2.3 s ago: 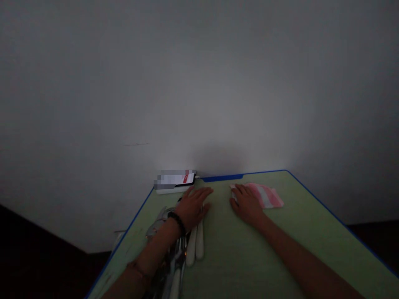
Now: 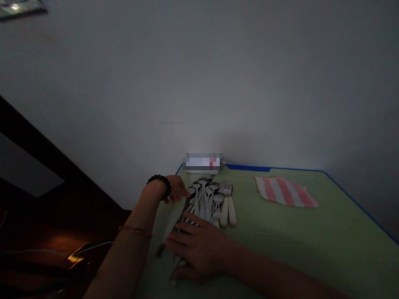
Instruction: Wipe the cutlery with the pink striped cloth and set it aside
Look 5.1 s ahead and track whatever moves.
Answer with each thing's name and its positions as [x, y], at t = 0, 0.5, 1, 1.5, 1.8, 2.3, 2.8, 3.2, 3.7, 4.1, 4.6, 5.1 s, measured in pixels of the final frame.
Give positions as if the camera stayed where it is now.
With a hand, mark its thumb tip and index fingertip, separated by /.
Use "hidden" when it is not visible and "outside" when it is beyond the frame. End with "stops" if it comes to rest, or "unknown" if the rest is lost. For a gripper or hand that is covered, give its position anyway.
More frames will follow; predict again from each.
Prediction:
pink striped cloth: [285, 192] [285, 192] [285, 192] [285, 192] [285, 192] [285, 192] [285, 192] [285, 192] [274, 188] [276, 188] [308, 128] [313, 143]
white-handled fork: [231, 205] [231, 205] [231, 205] [231, 205] [236, 203] [243, 199] [239, 151] [250, 134] [260, 122] [271, 122] [308, 80] [314, 95]
pile of steel cutlery: [196, 212] [199, 212] [202, 216] [202, 221] [203, 221] [207, 175] stops
left hand: [191, 198]/[183, 200] [194, 192]/[190, 184] [206, 187]/[208, 177] [213, 187]/[211, 177] [213, 188]/[211, 178] [213, 187]/[209, 177] [237, 173]/[231, 185] [244, 168]/[242, 177] [250, 163]/[248, 169] [251, 165]/[249, 172] [258, 160]/[259, 157] [263, 168]/[263, 166]
right hand: [170, 287]/[164, 246] [189, 294]/[181, 242] [199, 278]/[187, 251] [227, 219]/[228, 195] [229, 211]/[229, 196] [237, 202]/[235, 192] [235, 180]/[238, 178] [248, 166]/[247, 169] [276, 197]/[273, 190] [270, 172]/[268, 173] [333, 114]/[325, 118] [326, 119]/[325, 119]

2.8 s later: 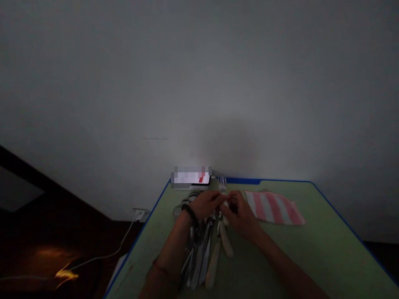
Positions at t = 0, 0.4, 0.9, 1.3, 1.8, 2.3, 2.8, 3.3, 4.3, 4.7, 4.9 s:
pink striped cloth: [274, 208] [274, 208] [265, 202] [268, 205] [299, 153] [304, 170] [266, 181] [288, 221] [284, 169] [267, 173] [261, 171]
white-handled fork: [223, 196] [233, 186] [239, 176] [243, 182] [254, 179] [259, 194] [263, 189] [275, 194] [271, 166] [255, 172] [258, 176]
left hand: [227, 196]/[221, 208] [234, 189]/[232, 198] [239, 186]/[238, 190] [240, 190]/[239, 195] [246, 193]/[248, 186] [252, 202]/[252, 195] [257, 200]/[261, 190] [258, 209]/[266, 196] [259, 185]/[254, 203] [250, 186]/[246, 199] [254, 190]/[251, 200]
right hand: [225, 205]/[228, 202] [238, 189]/[237, 190] [267, 217]/[264, 208] [260, 192]/[258, 192] [321, 153]/[313, 152] [313, 159]/[313, 155] [276, 178]/[259, 169] [278, 197]/[267, 195] [277, 150]/[262, 149] [273, 161]/[255, 157] [275, 162]/[257, 157]

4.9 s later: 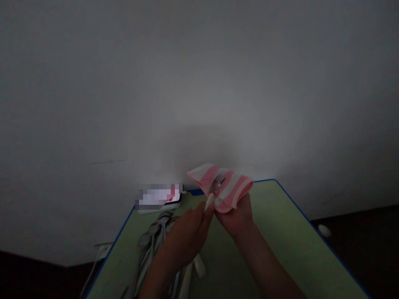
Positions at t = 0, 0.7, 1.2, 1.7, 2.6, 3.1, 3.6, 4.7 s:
pink striped cloth: [223, 186] [210, 188] [207, 187] [207, 190] [217, 212] [222, 208] [229, 205] [216, 206]
white-handled fork: [210, 199] [204, 217] [198, 213] [198, 213] [211, 229] [215, 219] [213, 217] [210, 229]
left hand: [213, 210]/[214, 218] [213, 222]/[211, 238] [205, 218]/[205, 231] [206, 216]/[205, 229] [217, 231]/[217, 232] [215, 227]/[217, 227] [211, 227]/[211, 221] [217, 232]/[218, 226]
right hand: [230, 179]/[215, 176] [221, 179]/[220, 198] [214, 184]/[209, 189] [214, 181]/[210, 192] [221, 204]/[220, 217] [218, 211]/[218, 201] [236, 199]/[223, 195] [219, 210]/[220, 199]

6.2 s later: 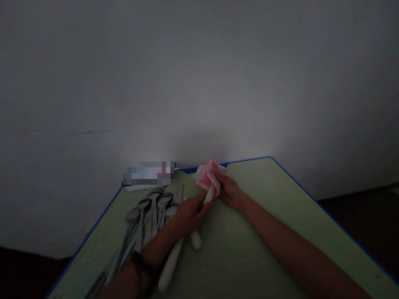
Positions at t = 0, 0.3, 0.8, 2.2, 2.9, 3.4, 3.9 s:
pink striped cloth: [209, 176] [204, 182] [210, 180] [207, 183] [210, 177] [209, 179] [209, 181]
left hand: [211, 204]/[211, 208] [213, 203]/[206, 215] [212, 209]/[205, 219] [211, 208]/[207, 217] [213, 204]/[205, 222] stops
right hand: [215, 172]/[211, 173] [210, 180]/[205, 180] [214, 175]/[211, 174] [212, 177]/[210, 178] [216, 170]/[211, 174] [214, 173]/[212, 173] [214, 174]/[211, 175]

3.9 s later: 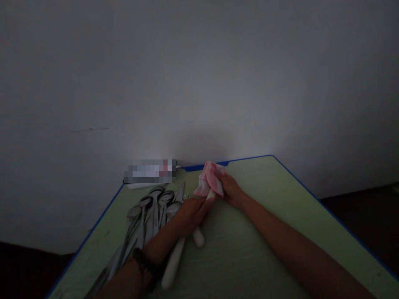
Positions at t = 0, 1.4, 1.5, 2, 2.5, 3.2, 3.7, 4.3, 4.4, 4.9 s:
pink striped cloth: [210, 179] [217, 173] [218, 173] [221, 171] [219, 172] [215, 175] [227, 163] [218, 167] stops
white-handled fork: [211, 194] [219, 188] [219, 188] [223, 187] [225, 189] [220, 192] [221, 178] [215, 178] [212, 181] [212, 181]
long white-handled utensil: [174, 260] [174, 260] [174, 260] [203, 228] hidden hidden [197, 229] stops
left hand: [213, 200]/[206, 219] [195, 225]/[189, 200] [195, 223]/[190, 198] [211, 232]/[211, 201] [219, 204]/[216, 200] [220, 202]/[218, 199] [206, 188]/[211, 198] [209, 185]/[212, 185] [213, 188]/[213, 187] [213, 188]/[214, 187]
right hand: [215, 172]/[212, 173] [223, 167]/[218, 167] [223, 166]/[218, 166] [225, 163]/[218, 166] [224, 164]/[216, 168] [221, 166]/[214, 168] [234, 164]/[234, 160] [225, 165]/[222, 164] [221, 168]/[219, 167] [219, 171]/[220, 166]

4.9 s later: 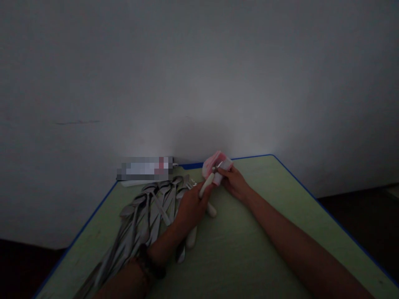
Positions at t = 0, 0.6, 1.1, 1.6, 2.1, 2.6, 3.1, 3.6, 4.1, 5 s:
white-handled fork: [209, 180] [210, 178] [214, 184] [212, 185] [212, 183] [210, 179] [215, 178] [214, 174] [217, 181] [217, 176]
left hand: [211, 187]/[212, 186] [210, 188]/[212, 190] [213, 192]/[214, 199] [215, 193]/[214, 199] [214, 191]/[216, 197] [210, 189]/[211, 179] [213, 192]/[218, 178] [209, 189]/[215, 182] [210, 193]/[218, 191] [213, 192]/[223, 186]
right hand: [218, 169]/[219, 164] [230, 161]/[225, 159] [232, 161]/[226, 158] [221, 165]/[218, 167] [226, 160]/[219, 162] [226, 161]/[218, 162] [230, 160]/[219, 160] [228, 160]/[219, 159] [232, 160]/[222, 159] [228, 160]/[218, 160]

